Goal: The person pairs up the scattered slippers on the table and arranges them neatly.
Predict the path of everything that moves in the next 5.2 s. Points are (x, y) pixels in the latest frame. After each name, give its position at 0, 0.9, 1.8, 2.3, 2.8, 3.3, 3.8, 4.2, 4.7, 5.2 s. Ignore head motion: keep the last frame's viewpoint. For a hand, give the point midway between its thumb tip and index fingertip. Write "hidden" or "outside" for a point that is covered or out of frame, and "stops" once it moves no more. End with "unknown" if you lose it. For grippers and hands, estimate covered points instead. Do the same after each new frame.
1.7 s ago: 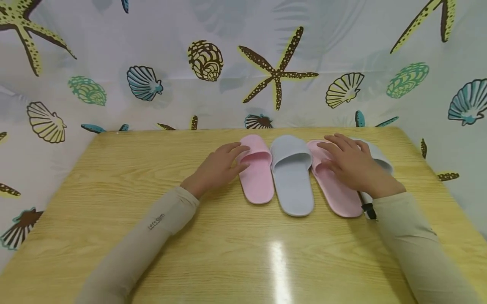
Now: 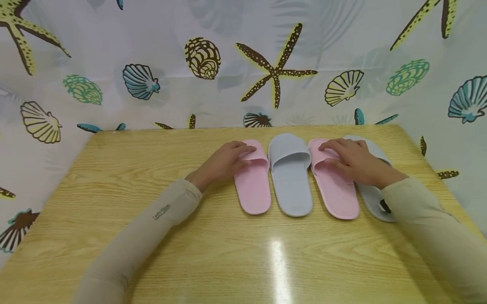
pink slipper: (252, 177) (242, 196) (236, 201) (228, 203) (220, 205) (213, 207) (203, 206) (201, 208) (196, 207) (189, 212)
pink slipper: (334, 179) (338, 195) (340, 210) (330, 217) (313, 218) (296, 219) (278, 219) (266, 221) (247, 220) (235, 219)
left hand: (254, 156) (244, 173) (237, 177) (228, 181) (220, 181) (214, 182) (205, 182) (203, 184) (199, 182) (191, 184)
right hand: (320, 155) (325, 170) (331, 180) (323, 185) (307, 185) (292, 187) (274, 189) (260, 189) (243, 188) (232, 187)

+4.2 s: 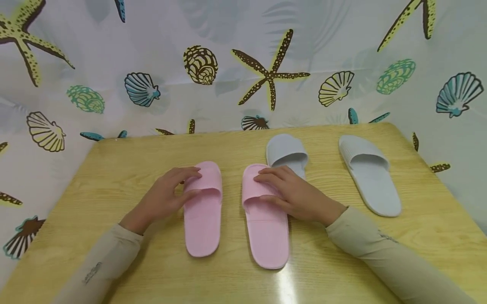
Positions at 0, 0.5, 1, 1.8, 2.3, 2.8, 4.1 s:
pink slipper: (202, 208) (198, 207) (191, 212) (180, 210) (172, 206) (174, 194) (178, 169)
pink slipper: (266, 215) (248, 215) (236, 214) (222, 208) (214, 204) (214, 191) (213, 165)
left hand: (204, 184) (200, 183) (192, 185) (184, 183) (177, 181) (178, 172) (178, 152)
right hand: (259, 188) (243, 187) (232, 187) (217, 182) (208, 181) (210, 171) (209, 151)

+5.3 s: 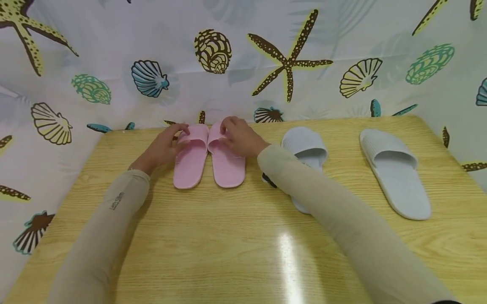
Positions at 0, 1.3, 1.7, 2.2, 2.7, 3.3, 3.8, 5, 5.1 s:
light gray slipper: (306, 166) (306, 166) (306, 166) (306, 166) (306, 166) (304, 169) (308, 172) (307, 185) (307, 186)
left hand: (194, 139) (239, 196) (271, 193) (296, 169) (299, 156) (309, 145) (308, 149) (308, 161) (308, 162)
right hand: (222, 138) (260, 195) (313, 183) (367, 159) (382, 145) (381, 144) (380, 146) (390, 148) (390, 151)

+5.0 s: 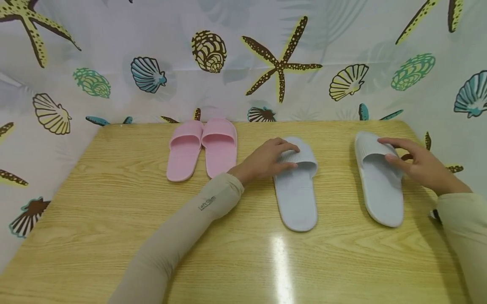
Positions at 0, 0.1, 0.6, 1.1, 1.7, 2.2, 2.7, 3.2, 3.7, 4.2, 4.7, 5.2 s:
light gray slipper: (295, 182) (295, 183) (294, 191) (290, 199) (285, 203) (276, 202) (267, 202) (262, 201) (261, 201) (259, 200) (260, 192) (258, 180)
light gray slipper: (380, 178) (379, 180) (374, 187) (368, 194) (356, 202) (341, 203) (326, 204) (309, 201) (305, 201) (306, 200) (304, 191) (302, 179)
left hand: (297, 159) (296, 160) (294, 165) (291, 171) (285, 175) (278, 174) (268, 175) (263, 174) unknown
right hand: (374, 150) (374, 152) (368, 158) (363, 164) (350, 171) (336, 171) (321, 171) (304, 169) (300, 169) (300, 170) (300, 164) (296, 154)

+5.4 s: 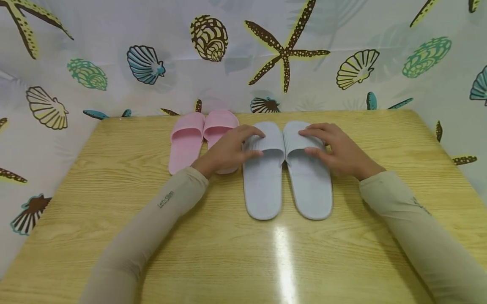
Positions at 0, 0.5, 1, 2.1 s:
light gray slipper: (263, 170) (263, 162) (262, 153) (259, 146)
light gray slipper: (308, 169) (307, 162) (304, 154) (301, 146)
left hand: (265, 147) (265, 139) (265, 131) (263, 125)
right hand: (301, 144) (300, 137) (299, 130) (293, 125)

